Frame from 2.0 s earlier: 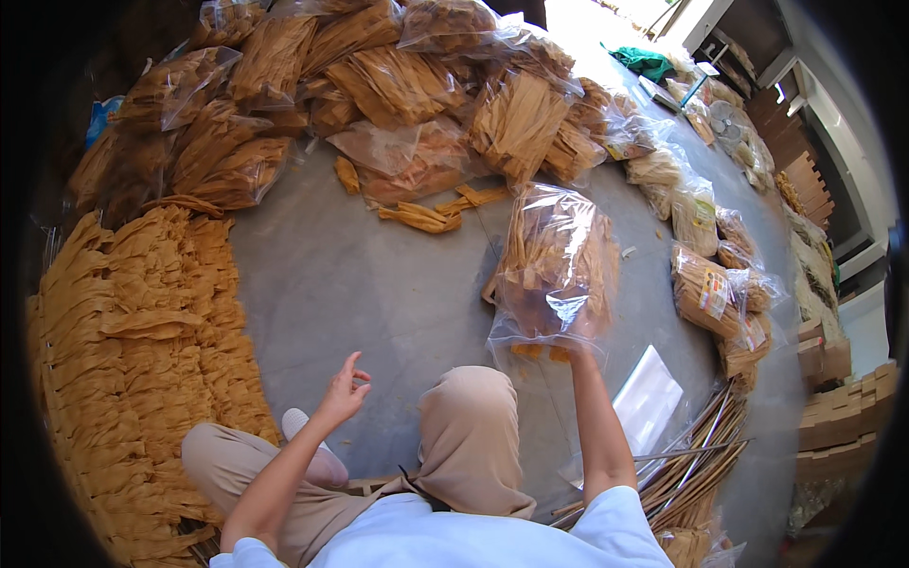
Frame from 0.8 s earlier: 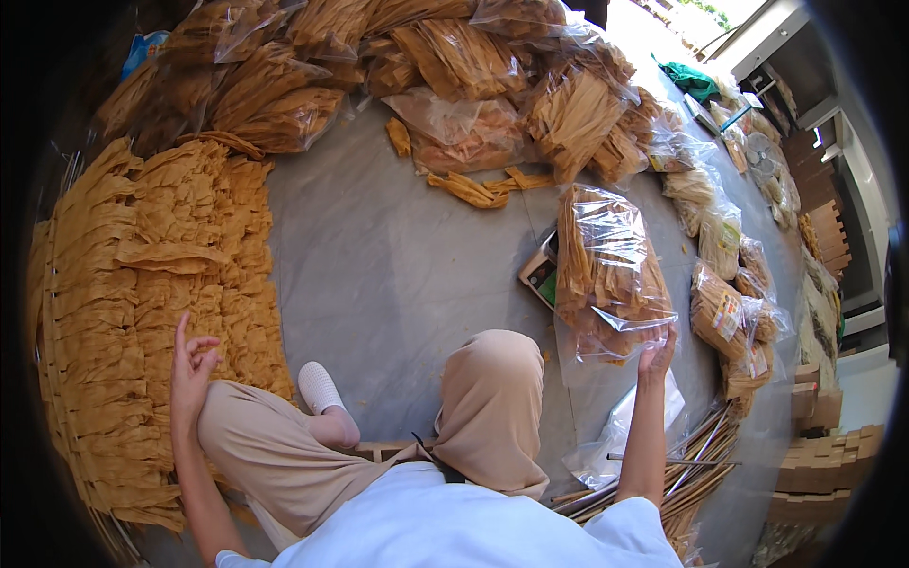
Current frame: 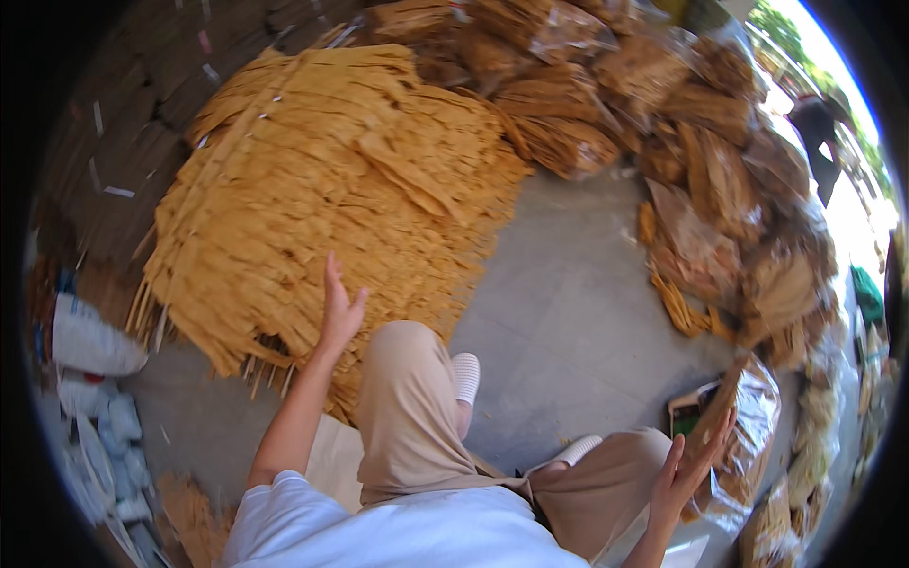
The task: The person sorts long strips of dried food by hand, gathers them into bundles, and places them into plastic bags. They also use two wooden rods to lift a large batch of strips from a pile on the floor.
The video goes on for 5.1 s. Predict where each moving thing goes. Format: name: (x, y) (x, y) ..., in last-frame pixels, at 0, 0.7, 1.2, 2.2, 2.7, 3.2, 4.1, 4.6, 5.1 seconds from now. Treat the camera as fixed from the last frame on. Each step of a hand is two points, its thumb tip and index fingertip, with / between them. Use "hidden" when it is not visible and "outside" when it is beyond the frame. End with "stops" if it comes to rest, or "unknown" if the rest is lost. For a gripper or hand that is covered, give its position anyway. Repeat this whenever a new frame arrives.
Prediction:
long metal rod: (234, 149) (234, 149) (234, 149) (194, 198) (183, 197) (169, 217) (261, 17) outside (747, 191)
large batch of yellow dried strips: (284, 192) (284, 192) (265, 209) (261, 206) (264, 209) (277, 211) (348, 33) (574, 87) (717, 319)
left hand: (362, 288)/(328, 252) (247, 336)/(212, 349) (247, 336)/(234, 355) (181, 326)/(163, 318) (189, 320)/(187, 329) (241, 358)/(236, 371) (254, 280)/(280, 299) (354, 265)/(342, 272) (449, 319)/(445, 300)
right hand: (687, 439)/(731, 416) (650, 409)/(677, 377) (643, 400)/(670, 368) (682, 410)/(691, 403) (683, 418)/(689, 412) (675, 412)/(683, 407) (676, 435)/(685, 429) (701, 433)/(729, 410) unknown

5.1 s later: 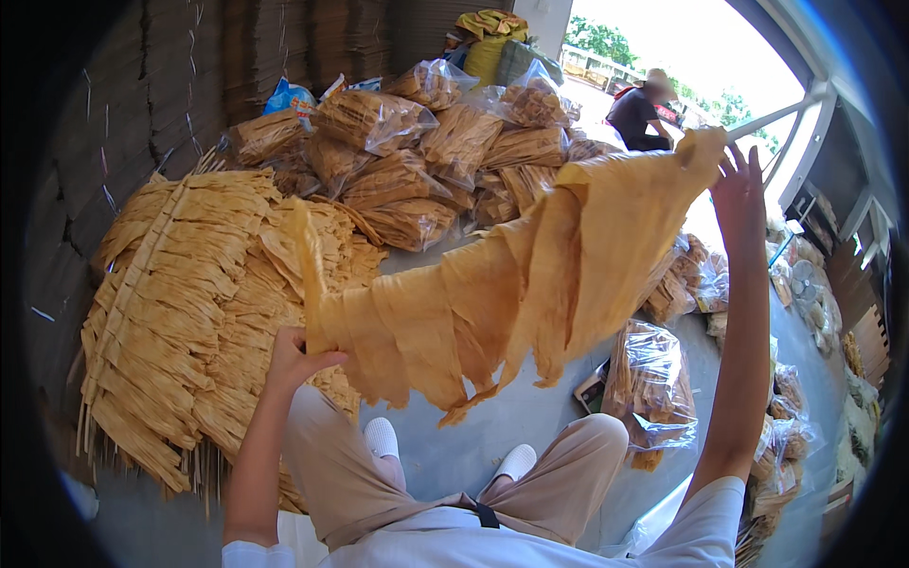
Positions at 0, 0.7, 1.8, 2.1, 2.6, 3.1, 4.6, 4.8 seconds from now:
long metal rod: (554, 199) (567, 271) (584, 274) (647, 285) (792, 460) outside hidden hidden
large batch of yellow dried strips: (525, 284) (522, 341) (426, 402) (426, 402) (439, 397) (443, 401) (431, 362) (438, 361)
left hand: (343, 357)/(338, 347) (392, 306)/(391, 341) (447, 352)/(440, 353) (509, 367)/(504, 340) (363, 400)/(390, 358) (353, 384)/(368, 359) (383, 379)/(342, 380) (371, 393)/(360, 402)
right hand: (740, 158)/(719, 140) (710, 204)/(700, 227) (776, 137)/(746, 134) (659, 276)/(638, 246) (791, 458)/(788, 456) outside (516, 352)/(513, 339) (507, 352)/(505, 338)

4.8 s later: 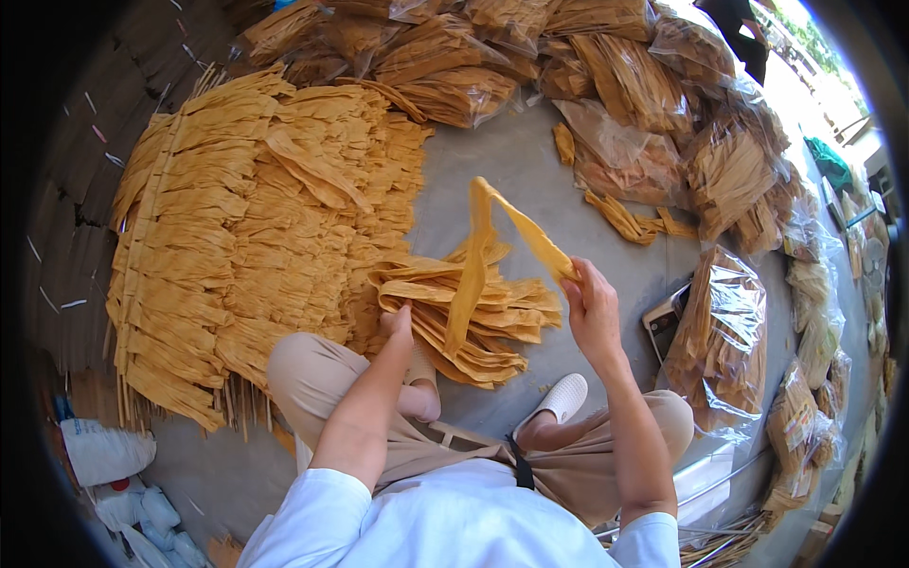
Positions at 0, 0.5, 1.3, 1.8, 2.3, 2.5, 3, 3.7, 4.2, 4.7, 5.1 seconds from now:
large batch of yellow dried strips: (466, 315) (530, 328) stops
bundle of folded yellow dried strips: (497, 227) (553, 220) (470, 325) (500, 348) (613, 282) (527, 314) (473, 361) (503, 380) (460, 348) (752, 360) (697, 515)
left hand: (409, 302)/(398, 310) (386, 304)/(380, 305) (416, 263)/(437, 246) (417, 316)/(450, 309) (335, 268)/(349, 255) (367, 254)/(387, 248) (457, 332)/(457, 300) (502, 340)/(501, 292) (446, 346)/(422, 279) (752, 394)/(735, 256) (703, 400)/(721, 385)
right hand: (572, 285)/(572, 265) (579, 266)/(583, 247) (476, 358)/(525, 282) (509, 326)/(528, 301) (592, 318)/(642, 271) (516, 365)/(554, 275) (463, 350)/(503, 293) (497, 255)/(494, 220) (446, 433)/(481, 339) (681, 450)/(724, 369) (683, 518)/(706, 505)

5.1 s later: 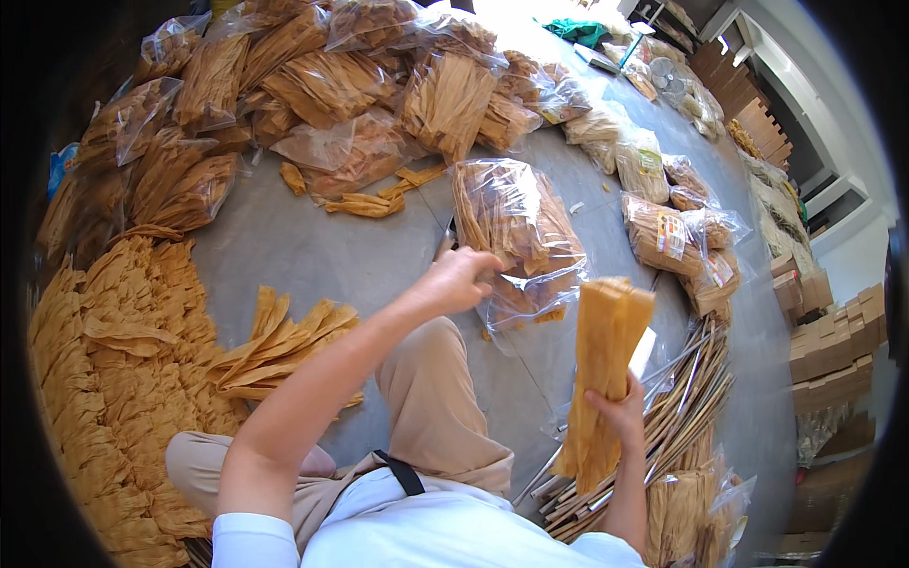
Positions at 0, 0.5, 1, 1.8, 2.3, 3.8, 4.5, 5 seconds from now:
bundle of folded yellow dried strips: (604, 381) (561, 408) (561, 338) (590, 327) (566, 331) (523, 317) (514, 290) (507, 237)
left hand: (489, 293)/(500, 268) (536, 342)/(542, 326) (518, 280)/(522, 278) (527, 292)/(528, 286) (532, 307)/(532, 304) (538, 309)/(547, 301) (540, 296)/(553, 270) (543, 302)/(560, 284)
right hand: (589, 394)/(605, 366) (550, 409)/(568, 389) (543, 345)/(553, 315) (584, 324)/(588, 301) (552, 331)/(558, 307) (524, 277)/(529, 263) (539, 333)/(533, 323) (537, 255)/(531, 247)

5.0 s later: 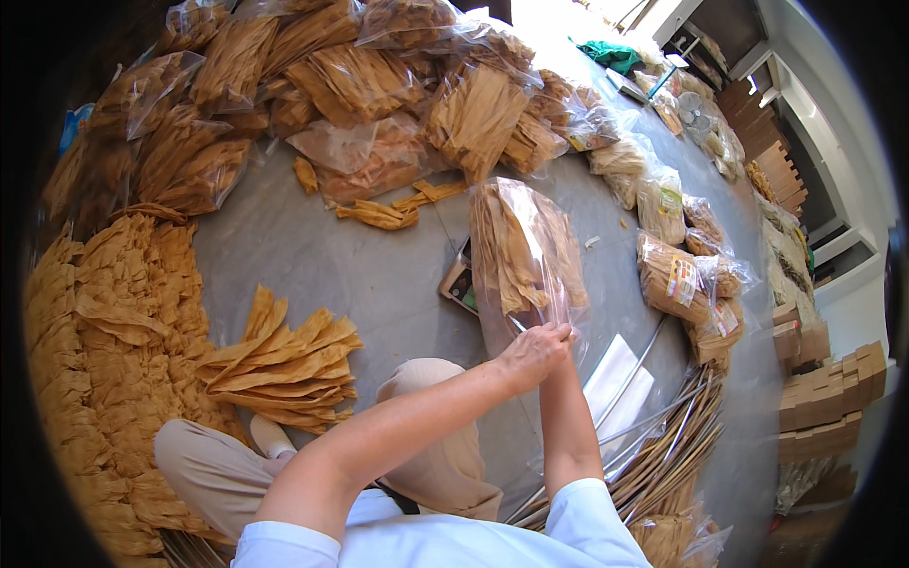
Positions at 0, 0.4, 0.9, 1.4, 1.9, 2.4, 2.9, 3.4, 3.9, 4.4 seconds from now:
bundle of folded yellow dried strips: (520, 270) (520, 256) (532, 244) (516, 242) (516, 242) hidden hidden hidden hidden hidden
single folded yellow dried strip: hidden hidden hidden hidden hidden hidden (277, 378) (216, 339) (155, 419) (546, 438)
left hand: (552, 352)/(571, 335) (545, 340)/(561, 313) (544, 362)/(574, 347) (332, 400)/(337, 389) (339, 417)/(343, 407) (305, 412)/(277, 417) (235, 396)/(237, 400) (158, 324)/(172, 294) unknown
right hand: (549, 294)/(543, 284) (546, 313)/(541, 302) (563, 273)/(556, 263) (543, 380)/(548, 370) (505, 431)/(510, 422) (478, 393)/(485, 365) (417, 404)/(420, 376) (373, 413)/(365, 383) (331, 430)/(368, 335) (537, 467)/(547, 461)

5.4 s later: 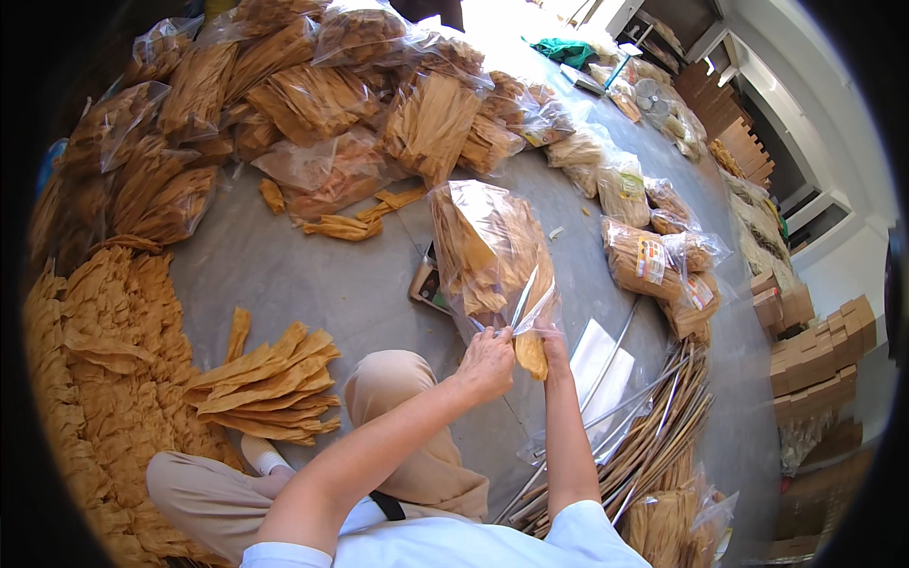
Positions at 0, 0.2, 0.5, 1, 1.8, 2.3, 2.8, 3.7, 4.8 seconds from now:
clear plastic bag of dried strips: (491, 256) (488, 256) (488, 258) (487, 257) (480, 261) (480, 261) (506, 265) (378, 330) (328, 383)
single folded yellow dried strip: (527, 334) (526, 313) (521, 309) (499, 267) hidden hidden hidden hidden hidden
left hand: (504, 370)/(503, 349) (500, 364)/(506, 334) (509, 368)/(512, 336) (511, 375)/(518, 353) (498, 392)/(501, 390) (412, 373)/(417, 335) (155, 458)/(127, 426) (276, 406)/(219, 354) (291, 465)/(302, 476)
right hand: (532, 320)/(523, 316) (546, 290)/(531, 285) (547, 348)/(534, 340) (550, 295)/(538, 292) (497, 435)/(491, 437) (478, 359)/(505, 345) (578, 222)/(565, 233) (463, 265)/(430, 260) (362, 479)/(330, 457)

